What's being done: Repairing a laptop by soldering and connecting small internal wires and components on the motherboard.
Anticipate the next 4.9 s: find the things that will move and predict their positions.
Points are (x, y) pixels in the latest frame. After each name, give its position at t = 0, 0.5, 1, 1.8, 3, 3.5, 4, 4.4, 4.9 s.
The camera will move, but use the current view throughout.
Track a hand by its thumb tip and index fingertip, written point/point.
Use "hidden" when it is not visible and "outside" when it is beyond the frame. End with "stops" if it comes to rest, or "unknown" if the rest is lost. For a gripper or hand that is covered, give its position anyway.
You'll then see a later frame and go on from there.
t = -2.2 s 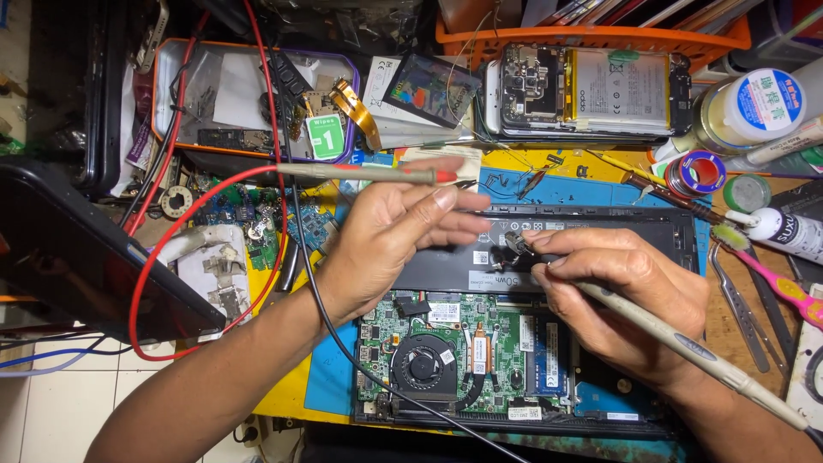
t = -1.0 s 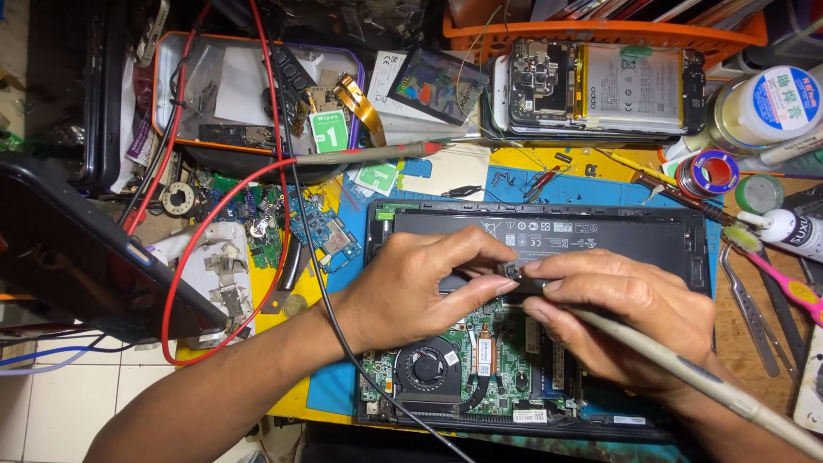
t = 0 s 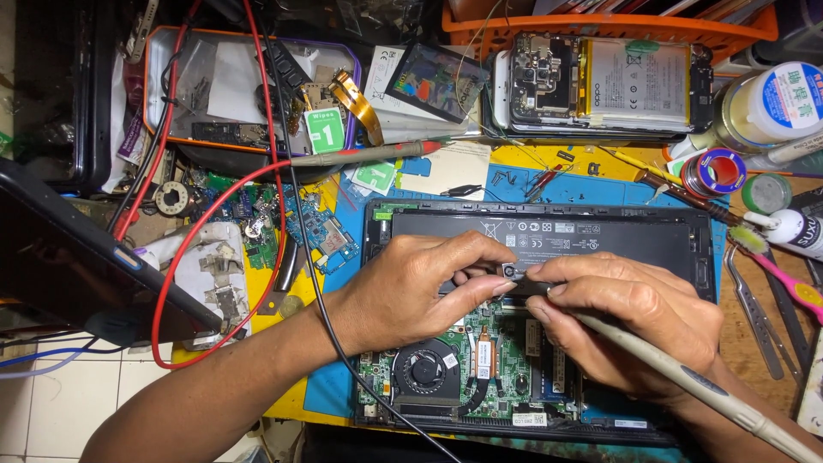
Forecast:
grey multimeter probe with black lead: (679, 373) (668, 373) (677, 380) (623, 394) (594, 398) (617, 388) (616, 399) (603, 399) (594, 397)
small DC power jack cable with white connector: (509, 273) (510, 277) (492, 253) (493, 259) (510, 288) (508, 289) (506, 275) (515, 285) (523, 288)
left hand: (504, 291)/(508, 264) (506, 292)/(512, 268) (499, 269)/(491, 246) (495, 266)/(495, 250) (506, 291)/(510, 280) (512, 301)/(511, 282) (508, 286)/(509, 266) (510, 292)/(514, 275) (518, 300)/(517, 280)
right hand: (528, 304)/(557, 293) (522, 310)/(549, 296) (576, 294)/(564, 284) (548, 281)/(556, 284) (527, 293)/(536, 289) (529, 294)/(528, 285) (547, 290)/(552, 289) (541, 287)/(550, 290) (542, 286)/(552, 292)

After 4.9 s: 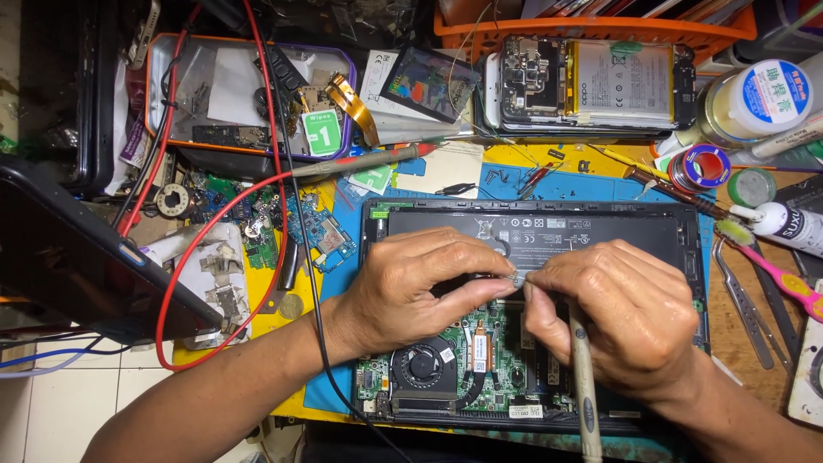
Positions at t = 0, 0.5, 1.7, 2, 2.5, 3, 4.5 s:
grey multimeter probe with black lead: (584, 382) (611, 376) (600, 244) (626, 259) hidden hidden hidden
small DC power jack cable with white connector: (514, 279) (507, 276) (478, 230) (477, 229) (479, 227) (477, 249) (501, 252)
left hand: (510, 291)/(508, 271) (506, 289)/(512, 210) (478, 245)/(474, 182) (479, 244)/(478, 181) (480, 240)/(481, 204) (482, 256)/(475, 144) (492, 259)/(490, 250)
right hand: (533, 277)/(542, 283) (530, 285)/(531, 280) (579, 192)/(586, 181) (590, 192)/(600, 177) unknown

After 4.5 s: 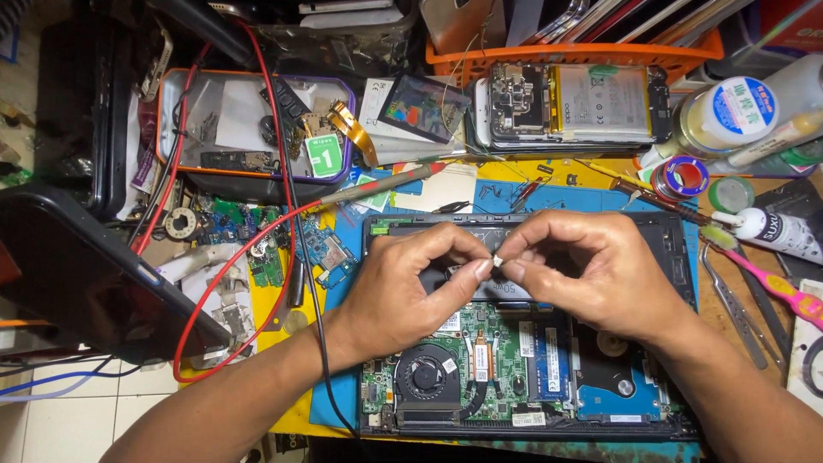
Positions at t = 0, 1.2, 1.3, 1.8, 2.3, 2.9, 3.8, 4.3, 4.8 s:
small DC power jack cable with white connector: (495, 262) (498, 288) (498, 288) (498, 270) (499, 276) (493, 295) stops
left hand: (487, 269)/(484, 261) (492, 294)/(489, 296) (492, 292)/(489, 294) (489, 277)/(487, 274) (489, 280)/(489, 280) (494, 288)/(493, 288) stops
right hand: (510, 269)/(503, 261) (512, 286)/(514, 292) (511, 284)/(515, 293) (513, 268)/(509, 266) (521, 277)/(518, 281) (518, 281)/(518, 286) (512, 279)/(514, 287) (517, 281)/(518, 288) (511, 278)/(513, 283)

